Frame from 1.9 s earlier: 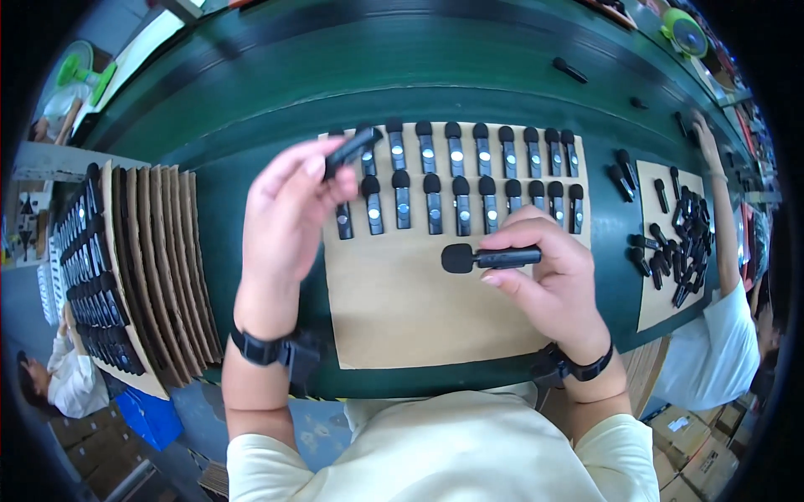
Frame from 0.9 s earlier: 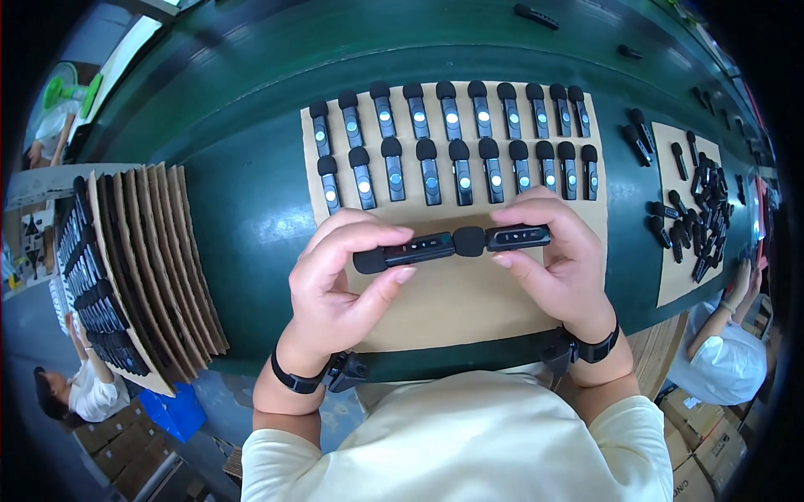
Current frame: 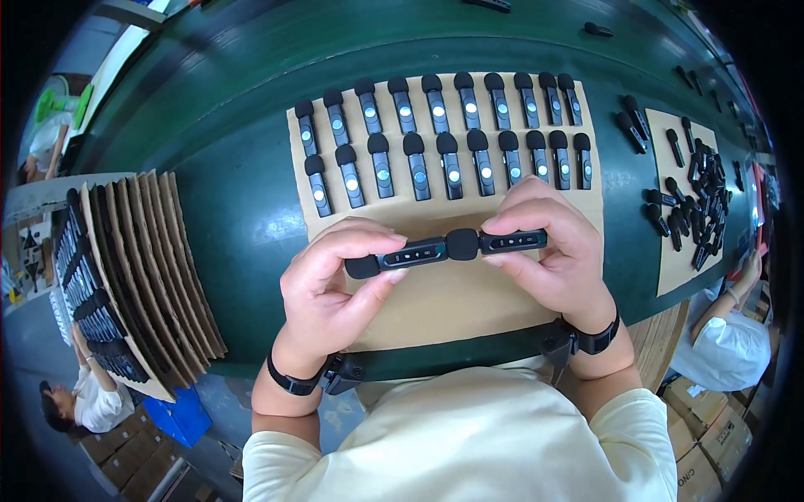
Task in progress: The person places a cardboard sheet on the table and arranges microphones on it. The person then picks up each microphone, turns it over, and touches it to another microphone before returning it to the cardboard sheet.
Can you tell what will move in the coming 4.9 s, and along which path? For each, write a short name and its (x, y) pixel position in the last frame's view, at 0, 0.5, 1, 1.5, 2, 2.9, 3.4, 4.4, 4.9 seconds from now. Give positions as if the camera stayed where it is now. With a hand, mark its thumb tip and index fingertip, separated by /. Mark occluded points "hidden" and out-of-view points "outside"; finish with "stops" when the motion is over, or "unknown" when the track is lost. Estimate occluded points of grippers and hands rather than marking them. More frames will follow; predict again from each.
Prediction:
black clip-on microphone: (396, 257) (397, 257) (425, 266) (372, 261) (331, 257) (334, 244) (329, 237) stops
black clip-on microphone: (496, 242) (493, 240) (468, 250) (413, 250) (368, 250) (363, 243) (358, 226) stops
black clip-on microphone: (487, 4) (487, 4) (487, 4) (487, 4) (487, 4) (487, 4) (487, 4) (291, 166) (400, 262)
black clip-on microphone: (598, 29) (598, 29) (598, 29) (598, 29) (598, 29) (598, 29) (598, 29) (510, 214) (495, 252)
left hand: (401, 271)/(393, 244) (403, 267)/(400, 239) (417, 280)/(418, 256) (420, 274)/(427, 249) (346, 295)/(344, 288) (348, 285)/(345, 273) (268, 73)/(261, 59) (301, 183)/(288, 148) (409, 282)/(394, 248)
right hand: (487, 261)/(487, 228) (490, 258)/(494, 227) (479, 262)/(463, 233) (459, 272)/(451, 244) (407, 273)/(392, 266) (410, 272)/(390, 257) (493, 42)/(478, 11) (498, 229)/(494, 183) (486, 271)/(484, 236)

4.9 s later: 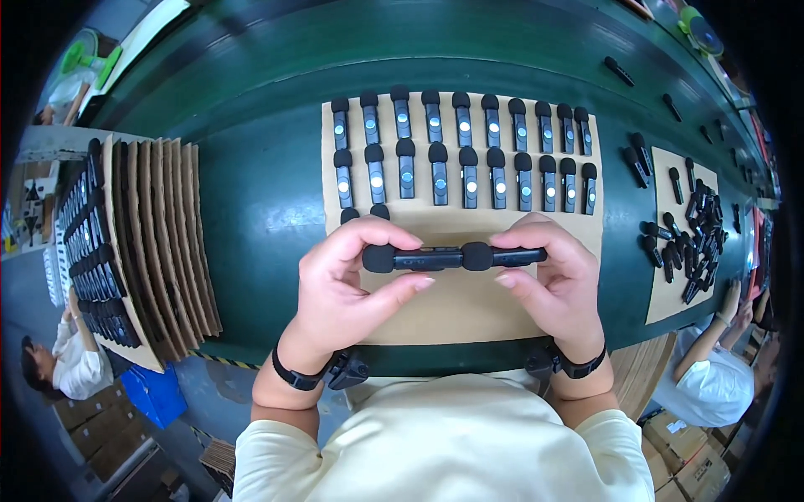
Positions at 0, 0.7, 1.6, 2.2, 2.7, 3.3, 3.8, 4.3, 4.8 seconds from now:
black clip-on microphone: (412, 259) (407, 274) (405, 272) (436, 278) (448, 282) (410, 236) (409, 228) (418, 211) (418, 211)
black clip-on microphone: (504, 256) (501, 267) (497, 269) (481, 268) (470, 278) (446, 243) (441, 232) (446, 227) (446, 227)
black clip-on microphone: (672, 107) (672, 107) (672, 107) (672, 107) (672, 107) (672, 107) (672, 107) (672, 107) (559, 52)
left hand: (420, 277)/(412, 243) (414, 283)/(410, 254) (415, 282)/(414, 253) (424, 287)/(432, 263) (433, 289)/(447, 268) (412, 279)/(420, 266) (411, 281)/(420, 257) (416, 280)/(425, 258) (410, 27)/(413, 14)
right hand: (492, 275)/(494, 242) (490, 280)/(494, 251) (492, 282)/(493, 256) (485, 284)/(482, 258) (466, 288)/(467, 265) (458, 279)/(459, 268) (454, 274)/(450, 262) (469, 278)/(468, 258) (570, 70)/(568, 51)

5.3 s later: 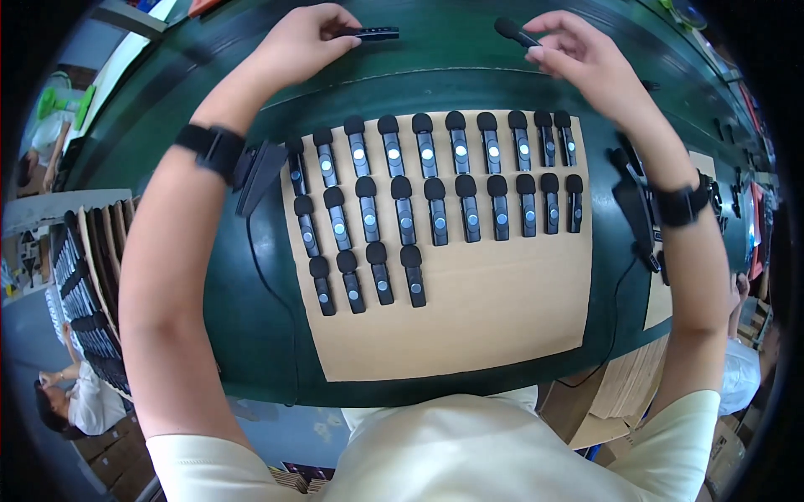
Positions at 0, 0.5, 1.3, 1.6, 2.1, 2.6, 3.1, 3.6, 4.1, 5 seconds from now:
black clip-on microphone: (367, 33) (350, 316) (413, 316) (414, 318) (418, 323) (418, 326) (413, 320) (452, 338) (451, 315) (449, 265)
black clip-on microphone: (518, 34) (543, 325) (506, 325) (508, 325) (514, 324) (511, 323) (505, 328) (477, 345) (489, 311) (476, 268)
left hand: (354, 47)/(356, 38) (356, 319)/(343, 254) (419, 324)/(409, 300) (416, 324)/(410, 299) (418, 328)/(412, 307) (420, 331)/(413, 309) (415, 320)/(423, 304) (443, 339)/(456, 319) (449, 322)/(454, 304) (454, 320)/(461, 303)
right hand: (536, 58)/(531, 40) (515, 310)/(521, 273) (493, 320)/(498, 291) (493, 319)/(501, 291) (496, 317)/(500, 293) (496, 320)/(504, 297) (510, 324)/(513, 297) (473, 339)/(475, 323) (495, 315)/(497, 297) (494, 306)/(486, 295)

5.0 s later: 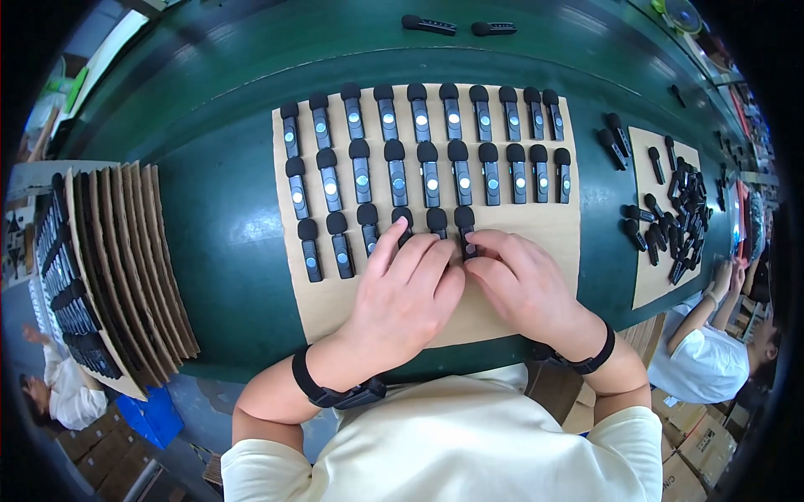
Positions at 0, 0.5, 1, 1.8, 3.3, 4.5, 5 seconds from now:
black clip-on microphone: (430, 25) (430, 25) (375, 30) (377, 220) (415, 263) (416, 264) (449, 284)
black clip-on microphone: (494, 29) (494, 29) (445, 26) (526, 231) (520, 253) (511, 254) (484, 281)
left hand: (444, 288)/(451, 270) (417, 260)/(424, 243) (353, 28)/(355, 16) (379, 228)/(374, 186) (415, 276)/(413, 246) (409, 271)/(422, 246) (441, 293)/(452, 267)
right hand: (483, 277)/(476, 263) (513, 227)/(506, 186) (455, 33)/(443, 12) (507, 248)/(508, 211) (498, 268)/(505, 237) (507, 273)/(507, 236) (476, 285)/(480, 263)

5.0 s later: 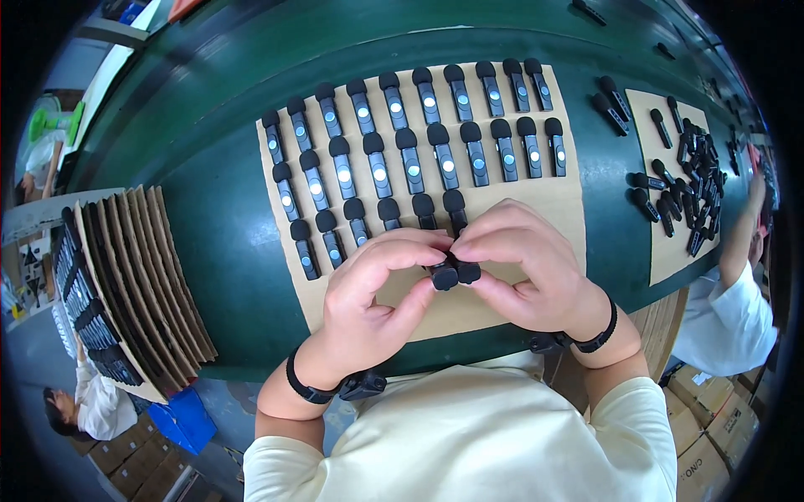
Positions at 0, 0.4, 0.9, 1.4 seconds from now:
black clip-on microphone: (441, 272) (442, 264) (456, 282) (465, 289)
black clip-on microphone: (464, 267) (473, 257) (496, 222) (491, 217)
left hand: (433, 281)/(437, 254) (432, 277)/(434, 247) (445, 290)/(453, 262) (451, 296)/(458, 272)
right hand: (468, 271)/(463, 249) (479, 267)/(475, 243) (515, 254)/(513, 244) (504, 269)/(501, 246)

